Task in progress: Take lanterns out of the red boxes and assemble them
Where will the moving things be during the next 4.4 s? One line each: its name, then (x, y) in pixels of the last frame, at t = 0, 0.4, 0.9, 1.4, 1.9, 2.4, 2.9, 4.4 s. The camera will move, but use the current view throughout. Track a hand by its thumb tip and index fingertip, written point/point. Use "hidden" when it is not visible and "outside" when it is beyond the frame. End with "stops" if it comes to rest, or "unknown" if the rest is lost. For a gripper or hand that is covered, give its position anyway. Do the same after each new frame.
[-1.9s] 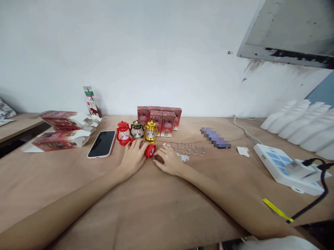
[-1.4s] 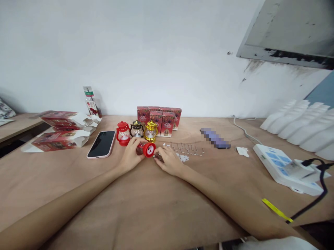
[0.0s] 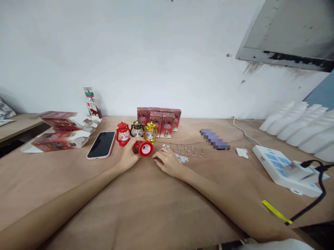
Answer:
red mini lantern: (143, 148) (128, 142) (114, 137) (107, 143) stops
gold mini lantern: (151, 132) (151, 132) (151, 132) (143, 134) (133, 128) stops
red lantern box: (167, 126) (167, 126) (167, 126) (167, 126) (167, 126) (166, 126) (171, 127) (147, 151)
left hand: (144, 151)/(145, 142) (138, 150)/(148, 149) (127, 149)/(141, 143) (131, 152)/(144, 144) (136, 152)/(140, 153) (140, 154)/(140, 153) (140, 154)/(140, 153) (139, 151)/(140, 146)
right hand: (155, 159)/(153, 161) (155, 159)/(153, 161) (156, 152)/(154, 152) (149, 146)/(146, 143) (145, 147)/(142, 143) (167, 121)/(163, 114) (172, 124)/(174, 120) (169, 152)/(167, 158)

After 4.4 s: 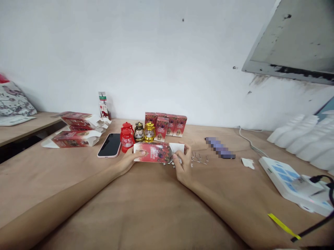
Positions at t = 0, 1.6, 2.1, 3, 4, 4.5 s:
red lantern box: (154, 153) hidden (144, 108) (146, 120) (147, 128) (142, 133)
right hand: (176, 155)/(173, 161) (151, 125)/(151, 129) (165, 114)/(159, 112) (160, 122)/(160, 116) (164, 130)/(158, 119) (167, 117)/(163, 113)

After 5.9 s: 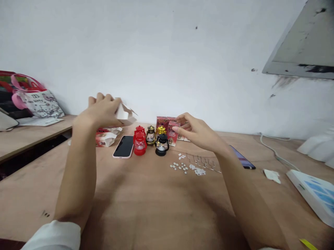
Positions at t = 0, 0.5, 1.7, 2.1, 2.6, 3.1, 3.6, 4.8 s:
red lantern box: (116, 115) (81, 116) (48, 155) (57, 144) (69, 128) (78, 139) (98, 140) (97, 135)
left hand: (130, 123)/(120, 110) (91, 118)/(80, 103) (91, 132)/(85, 127) unknown
right hand: (173, 128)/(175, 123) (173, 133)/(174, 131) (170, 139)/(170, 137) (171, 141)/(170, 137) (171, 140)/(170, 136) (172, 143)/(170, 137) (173, 144)/(168, 139) (175, 143)/(170, 135)

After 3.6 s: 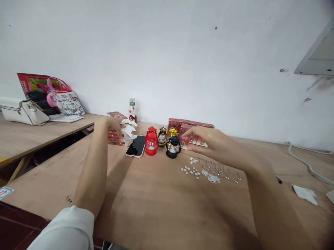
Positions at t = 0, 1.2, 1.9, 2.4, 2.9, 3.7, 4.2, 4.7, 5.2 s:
black mini lantern: (173, 147) (173, 147) (173, 147) (173, 146) (178, 163) (183, 173) (183, 171) stops
red lantern box: (114, 137) (113, 133) (102, 141) (105, 139) stops
thin metal lantern handle: hidden hidden hidden hidden (183, 170) (204, 168) (203, 172) (201, 177) (200, 182)
left hand: (121, 137)/(128, 118) (109, 131)/(114, 125) (99, 144)/(110, 139) (160, 176)/(161, 163) (177, 173)/(173, 164) (181, 186)/(182, 167) (182, 183)/(182, 167) stops
right hand: (188, 146)/(183, 141) (190, 145)/(184, 137) (181, 145)/(177, 135) (176, 153)/(167, 144) (182, 176)/(180, 174) (203, 161)/(197, 168) (209, 162)/(194, 150) (196, 173)/(191, 153) (197, 170)/(199, 160)

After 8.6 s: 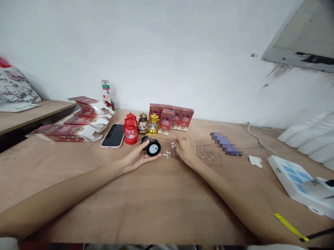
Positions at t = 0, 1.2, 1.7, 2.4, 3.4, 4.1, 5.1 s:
small white battery cover: (153, 149) (155, 156) (156, 155) (156, 155) (187, 150) hidden hidden
left hand: (149, 141)/(156, 143) (157, 148)/(157, 145) (159, 147)/(158, 145) (160, 145)/(158, 145) (152, 141)/(154, 140) (151, 140)/(153, 141) (158, 140)/(157, 141)
right hand: (178, 142)/(175, 143) (161, 156)/(158, 157) (159, 156)/(159, 156) (160, 154)/(158, 155) (191, 148)/(188, 153) (167, 154)/(166, 148) (161, 151)/(160, 152)

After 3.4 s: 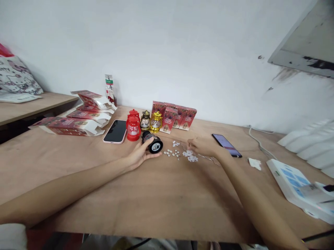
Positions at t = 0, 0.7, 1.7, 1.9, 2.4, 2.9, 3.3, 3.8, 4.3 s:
black mini lantern: (152, 142) (152, 143) (157, 140) (161, 138) stops
left hand: (154, 138)/(156, 138) (153, 138)/(155, 138) (160, 138)/(159, 138) (167, 138)/(162, 136) (169, 139)/(164, 135) (168, 139)/(166, 136) stops
right hand: (192, 147)/(189, 152) (169, 152)/(167, 146) (163, 149)/(161, 150) (167, 147)/(166, 148) stops

